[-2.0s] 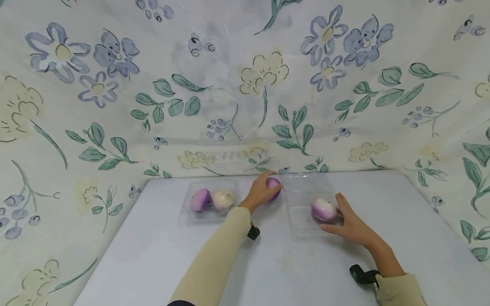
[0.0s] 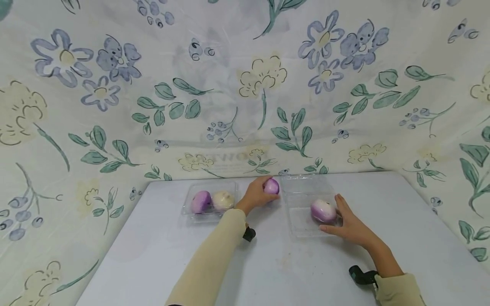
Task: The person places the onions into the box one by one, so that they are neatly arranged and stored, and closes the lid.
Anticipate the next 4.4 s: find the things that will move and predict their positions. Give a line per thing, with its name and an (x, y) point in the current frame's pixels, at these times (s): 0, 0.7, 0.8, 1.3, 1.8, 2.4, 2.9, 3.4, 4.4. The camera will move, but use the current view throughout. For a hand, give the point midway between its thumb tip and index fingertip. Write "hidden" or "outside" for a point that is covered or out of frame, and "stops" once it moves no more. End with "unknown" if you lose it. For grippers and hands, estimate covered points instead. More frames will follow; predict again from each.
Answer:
purple onion: (271, 187) (273, 184) (273, 184) (279, 181) (283, 184) (292, 187) (297, 192) (299, 196) (304, 204)
left hand: (263, 185) (267, 183) (267, 183) (273, 181) (278, 184) (287, 188) (290, 192) (294, 196) (297, 204)

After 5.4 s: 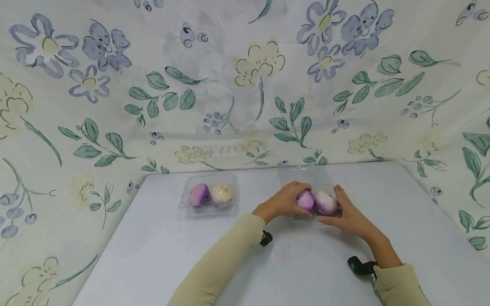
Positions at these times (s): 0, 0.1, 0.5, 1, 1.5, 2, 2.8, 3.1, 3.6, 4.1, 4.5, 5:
left hand: (299, 201) (299, 201) (299, 206) (297, 202) (296, 202) (296, 193) (284, 177) (280, 175) (276, 171) (275, 173) (272, 174) (271, 175)

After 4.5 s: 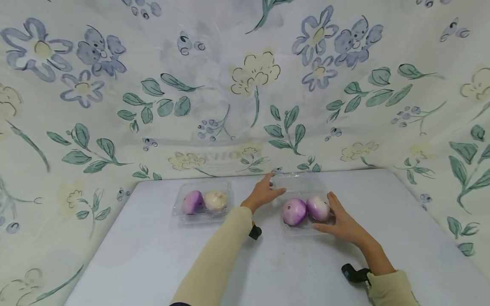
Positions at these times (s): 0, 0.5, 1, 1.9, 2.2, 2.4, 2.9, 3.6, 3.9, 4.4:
left hand: (267, 180) (265, 182) (266, 183) (267, 181) (267, 181) (268, 180) (269, 180) (271, 183) (272, 186) (273, 189)

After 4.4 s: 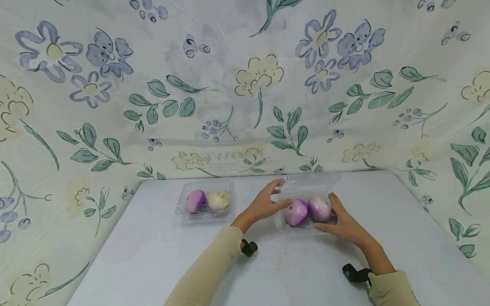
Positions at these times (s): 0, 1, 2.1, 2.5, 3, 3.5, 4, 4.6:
purple onion: (296, 212) (296, 212) (296, 212) (296, 212) (296, 212) (296, 212) (291, 210) (280, 203)
clear plastic clamshell box: (308, 210) (309, 211) (305, 211) (305, 211) (305, 212) (304, 212) (303, 211) (291, 206)
purple and white onion: (320, 208) (320, 208) (320, 208) (320, 208) (320, 208) (320, 208) (314, 206) (302, 202)
left hand: (275, 189) (279, 203) (271, 210) (270, 210) (271, 210) (270, 210) (271, 206) (265, 204)

